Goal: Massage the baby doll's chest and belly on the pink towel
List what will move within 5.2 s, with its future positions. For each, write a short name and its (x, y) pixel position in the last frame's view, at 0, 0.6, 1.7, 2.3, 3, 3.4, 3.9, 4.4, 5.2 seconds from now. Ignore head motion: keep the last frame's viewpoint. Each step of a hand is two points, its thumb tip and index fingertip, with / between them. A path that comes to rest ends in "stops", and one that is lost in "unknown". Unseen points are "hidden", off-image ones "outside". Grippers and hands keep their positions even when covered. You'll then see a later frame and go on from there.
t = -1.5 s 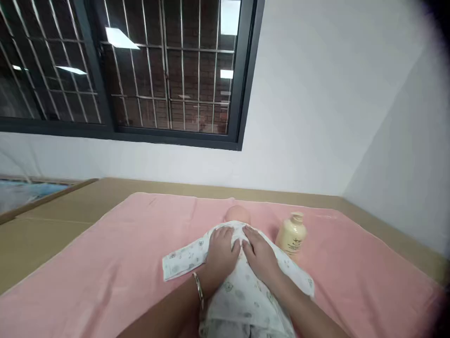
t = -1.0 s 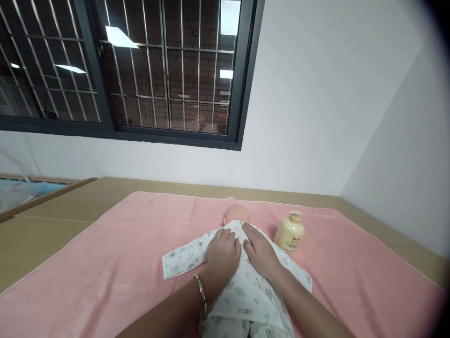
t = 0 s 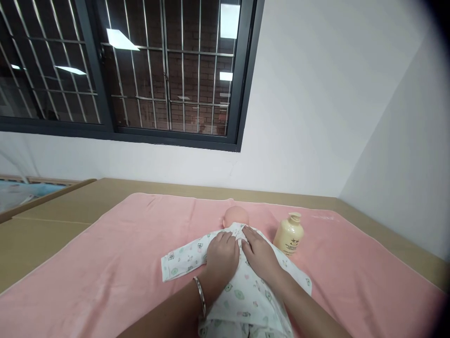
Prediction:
left hand: (234, 241)/(237, 246) (232, 241)/(233, 231) (233, 242)/(237, 237) (233, 242)/(236, 230) (233, 242)/(236, 230) (233, 242)/(236, 231) (234, 241)/(237, 240) (232, 241)/(235, 241) (234, 242)/(235, 230)

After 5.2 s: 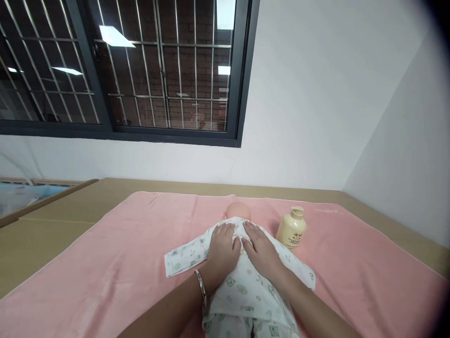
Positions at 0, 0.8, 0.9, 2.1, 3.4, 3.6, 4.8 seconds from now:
left hand: (235, 237)/(236, 225) (236, 238)/(239, 236) (235, 238)/(237, 233) (235, 238)/(237, 226) (235, 239)/(236, 226) (235, 239)/(237, 226) (234, 239)/(237, 238)
right hand: (245, 238)/(242, 223) (247, 241)/(240, 228) (247, 243)/(240, 234) (246, 240)/(239, 233) (245, 239)/(242, 224) stops

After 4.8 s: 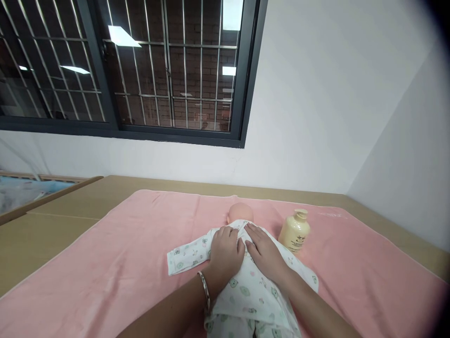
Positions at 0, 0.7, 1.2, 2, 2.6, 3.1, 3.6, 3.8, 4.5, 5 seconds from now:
left hand: (237, 239)/(240, 238) (238, 240)/(244, 236) (237, 240)/(239, 226) (238, 239)/(243, 232) (237, 239)/(240, 232) (238, 239)/(238, 226) (238, 239)/(239, 226) (238, 239)/(239, 226) (239, 240)/(241, 226) (238, 240)/(242, 238)

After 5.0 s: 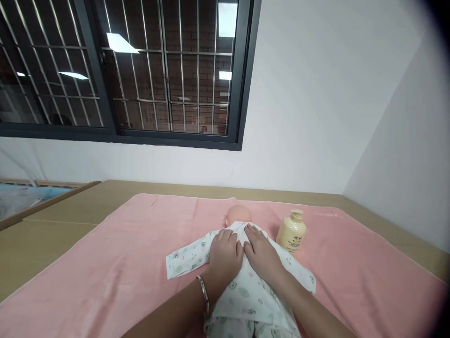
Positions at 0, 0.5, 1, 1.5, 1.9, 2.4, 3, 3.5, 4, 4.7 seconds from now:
left hand: (236, 242)/(240, 240) (235, 241)/(239, 230) (234, 241)/(238, 239) (234, 240)/(238, 228) (234, 240)/(238, 227) (235, 241)/(238, 228) (236, 241)/(239, 229) (235, 238)/(236, 226) (237, 238)/(238, 228) (253, 228)/(252, 222)
right hand: (248, 242)/(244, 227) (247, 245)/(241, 238) (248, 242)/(241, 230) (250, 243)/(242, 244) (246, 241)/(243, 226) (247, 242)/(244, 227) (249, 242)/(246, 230) (249, 241)/(248, 222) (247, 245)/(239, 233) (261, 253)/(247, 232)

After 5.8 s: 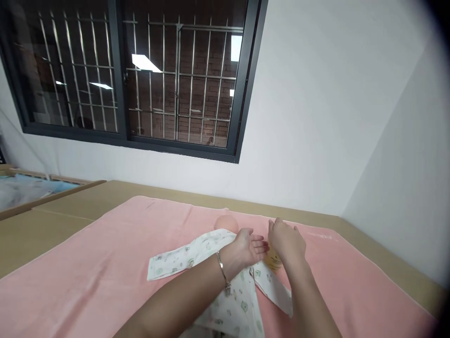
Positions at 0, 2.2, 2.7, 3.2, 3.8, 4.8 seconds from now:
baby doll in white patterned pajamas: (226, 280) (226, 280) (226, 280) (226, 280) (218, 284) (219, 275)
left hand: (254, 230)/(265, 237) (206, 246)/(223, 233) unknown

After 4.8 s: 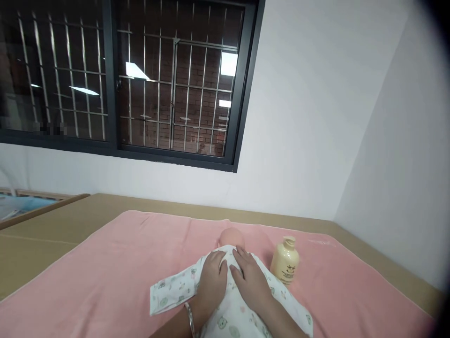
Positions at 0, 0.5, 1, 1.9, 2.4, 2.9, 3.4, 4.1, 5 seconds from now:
baby doll in white patterned pajamas: (232, 300) (236, 305) (236, 305) (239, 308) (236, 310) (236, 312) stops
left hand: (224, 260)/(229, 253) (231, 268)/(233, 259) (230, 268)/(229, 257) (230, 268)/(232, 262) (230, 268)/(232, 257) (229, 269)/(233, 259) (231, 267)/(233, 255) (230, 266)/(232, 255) (229, 270)/(233, 266)
right hand: (235, 265)/(234, 250) (241, 267)/(243, 259) (241, 268)/(241, 254) (241, 264)/(240, 255) (242, 269)/(241, 260) (239, 269)/(238, 254) (243, 270)/(242, 271) (242, 269)/(240, 253) (242, 269)/(240, 255)

